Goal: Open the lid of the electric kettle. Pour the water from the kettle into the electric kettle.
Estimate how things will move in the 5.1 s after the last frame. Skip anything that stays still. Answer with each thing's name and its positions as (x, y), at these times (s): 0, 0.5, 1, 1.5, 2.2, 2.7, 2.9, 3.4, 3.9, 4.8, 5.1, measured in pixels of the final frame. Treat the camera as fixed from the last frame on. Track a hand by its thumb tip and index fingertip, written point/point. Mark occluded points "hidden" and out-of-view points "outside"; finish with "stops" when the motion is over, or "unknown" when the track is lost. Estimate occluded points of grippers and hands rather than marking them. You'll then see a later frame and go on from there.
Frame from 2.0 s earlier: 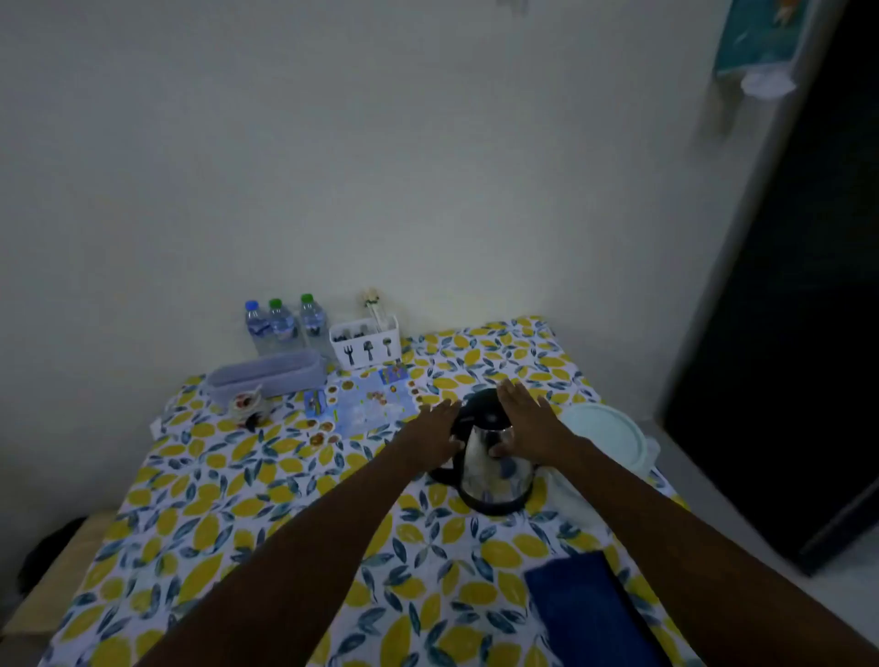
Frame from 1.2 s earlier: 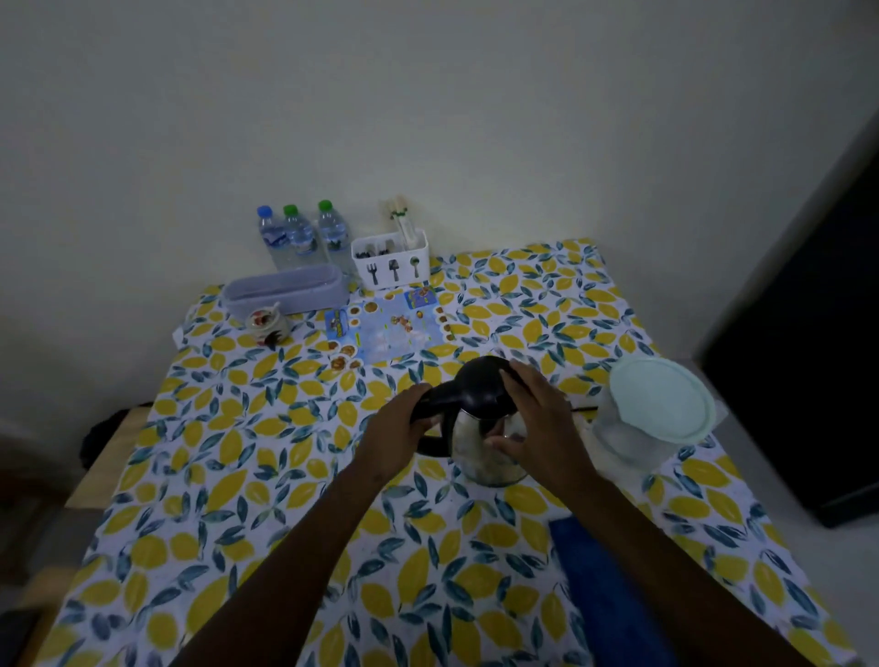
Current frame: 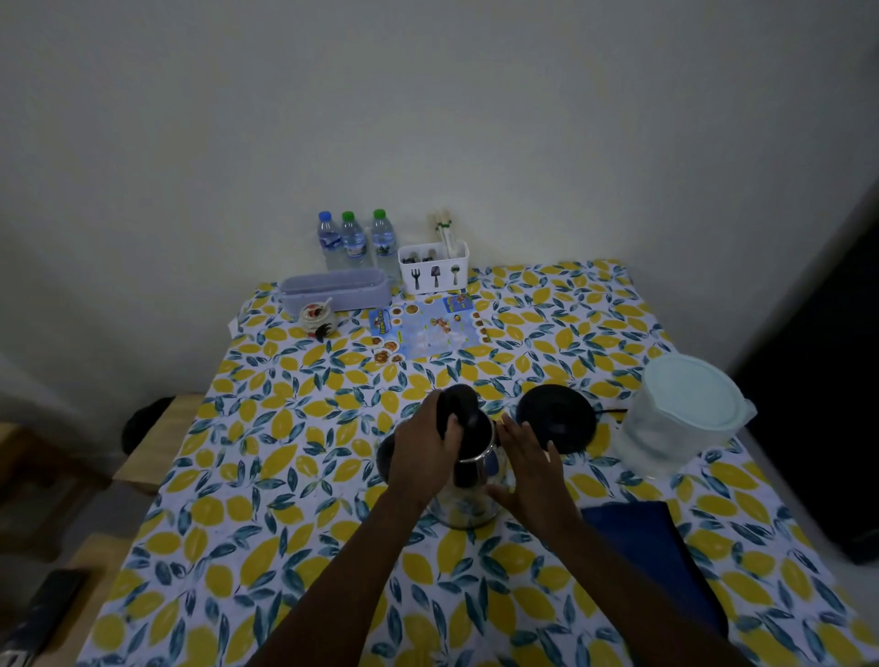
clear plastic pitcher with mint lid: (679, 414) (679, 414) (679, 414) (679, 414) (678, 409) (665, 426) (641, 434) (550, 405) (559, 397) stops
left hand: (454, 412)/(441, 387) (375, 425)/(384, 412) (449, 441)/(435, 401) (674, 430)/(671, 392) (700, 440)/(710, 385) (681, 463)/(692, 406) (667, 473)/(667, 406) (583, 436)/(557, 356) (571, 425)/(529, 354) (570, 418)/(514, 351) (568, 421)/(512, 354)
right hand: (482, 484)/(501, 425) (482, 486)/(494, 425) (533, 481)/(558, 425) (726, 457)/(762, 418) (730, 385)/(717, 421) (714, 414)/(729, 444) (686, 417)/(693, 439) (584, 352)/(594, 383) (548, 337)/(581, 359) (535, 335)/(576, 352) (532, 338)/(570, 352)

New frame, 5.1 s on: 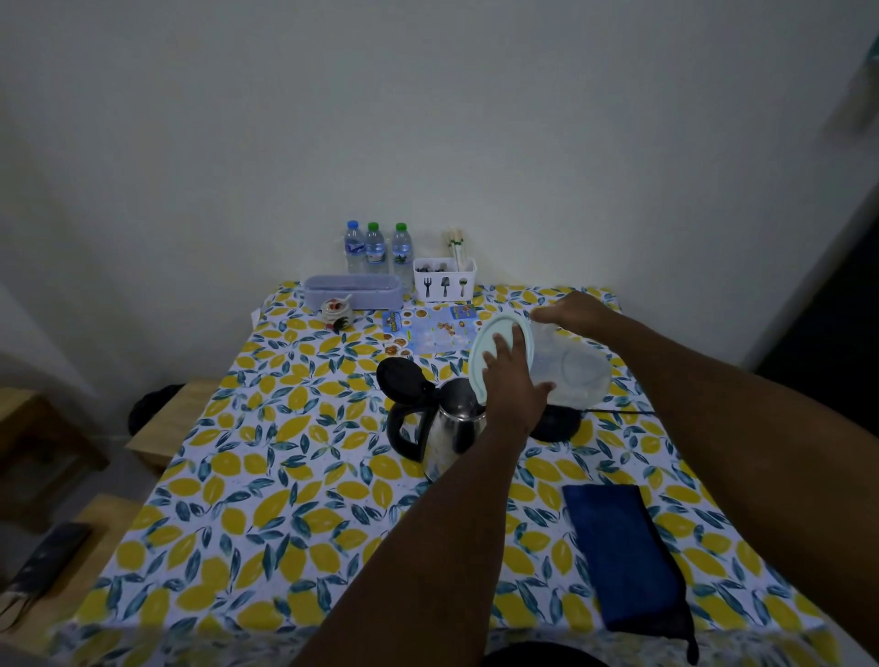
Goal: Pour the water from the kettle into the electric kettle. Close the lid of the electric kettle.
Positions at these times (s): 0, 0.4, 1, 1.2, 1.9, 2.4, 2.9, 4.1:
clear plastic pitcher with mint lid: (545, 364) (545, 366) (556, 388) (578, 396) (659, 396) (664, 400) stops
left hand: (555, 384)/(512, 327) (555, 388)/(512, 330) (571, 413)/(569, 349) (598, 420)/(606, 362) (673, 420)/(696, 377) (686, 430)/(696, 388) (661, 405)/(660, 376) (474, 395)/(467, 363)
right hand: (529, 317)/(560, 332) (529, 320)/(561, 331) (582, 344)/(598, 365) (617, 361)/(629, 382) (705, 378)/(708, 394) (712, 386)/(704, 401) (699, 403)/(717, 373) (477, 437)/(488, 403)

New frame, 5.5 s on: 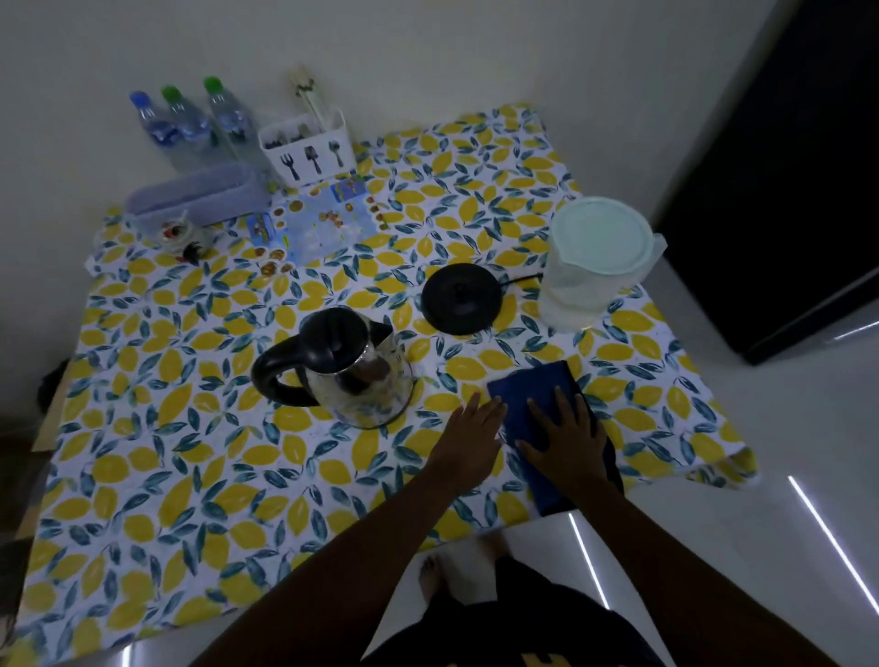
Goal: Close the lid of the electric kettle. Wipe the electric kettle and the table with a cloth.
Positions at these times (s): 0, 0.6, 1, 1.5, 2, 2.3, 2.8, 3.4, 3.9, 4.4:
dark blue cloth: (552, 433) (549, 424) (461, 351) (348, 350) (355, 361) (358, 353) (356, 315) (410, 347) (394, 392) (396, 398)
left hand: (499, 438)/(500, 400) (496, 410)/(489, 377) (393, 367)/(390, 335) (291, 364)/(283, 343) (280, 366)/(276, 343) (281, 368)/(280, 355) (288, 370)/(280, 346) (288, 369)/(289, 350) (287, 371)/(287, 352) (286, 372)/(282, 361)
right hand: (517, 444)/(532, 400) (548, 412)/(542, 392) (459, 338)/(452, 305) (302, 316)/(314, 298) (278, 318)/(308, 313) (282, 339)/(308, 325) (285, 323)/(312, 328) (389, 309)/(373, 319) (391, 376)/(390, 364) (410, 381)/(416, 376)

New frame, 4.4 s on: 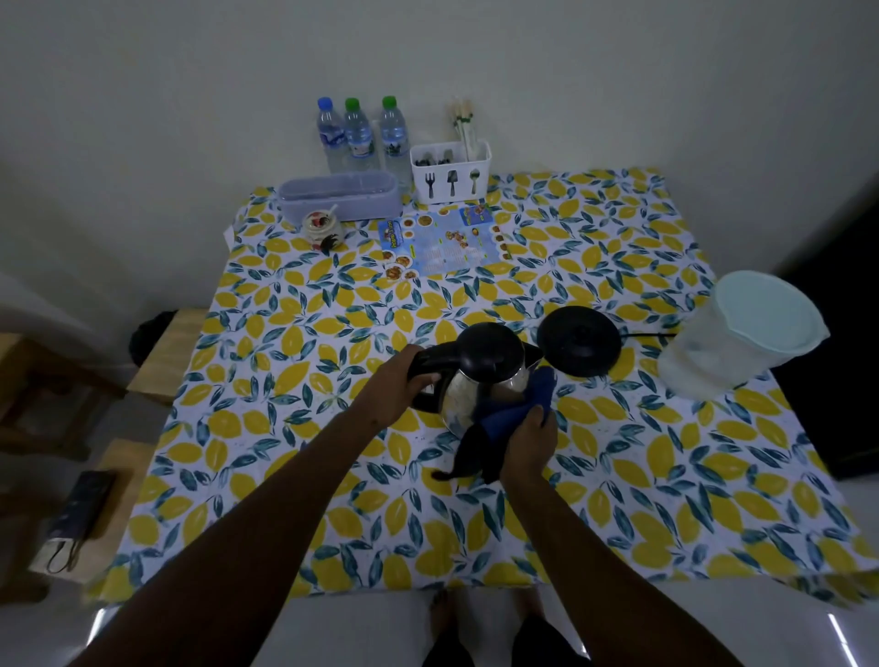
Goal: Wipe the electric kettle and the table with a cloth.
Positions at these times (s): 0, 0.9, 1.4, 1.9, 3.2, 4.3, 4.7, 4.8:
steel electric kettle with black lid and handle: (482, 378) (475, 329) stops
dark blue cloth: (505, 422) (555, 432) (455, 445) (466, 468) (618, 478) (613, 491) stops
left hand: (437, 373)/(430, 362) (428, 430)/(403, 391) (414, 487)/(383, 437) (414, 488)/(382, 437) (542, 491)/(528, 443) (464, 351)/(451, 315) (433, 329)/(428, 294) (428, 327)/(425, 296)
right hand: (540, 410)/(539, 406) (517, 422)/(530, 396) (424, 437)/(426, 407) (434, 472)/(434, 442) (601, 477)/(601, 443) (494, 358)/(513, 293) (469, 345)/(481, 277) (469, 342)/(480, 276)

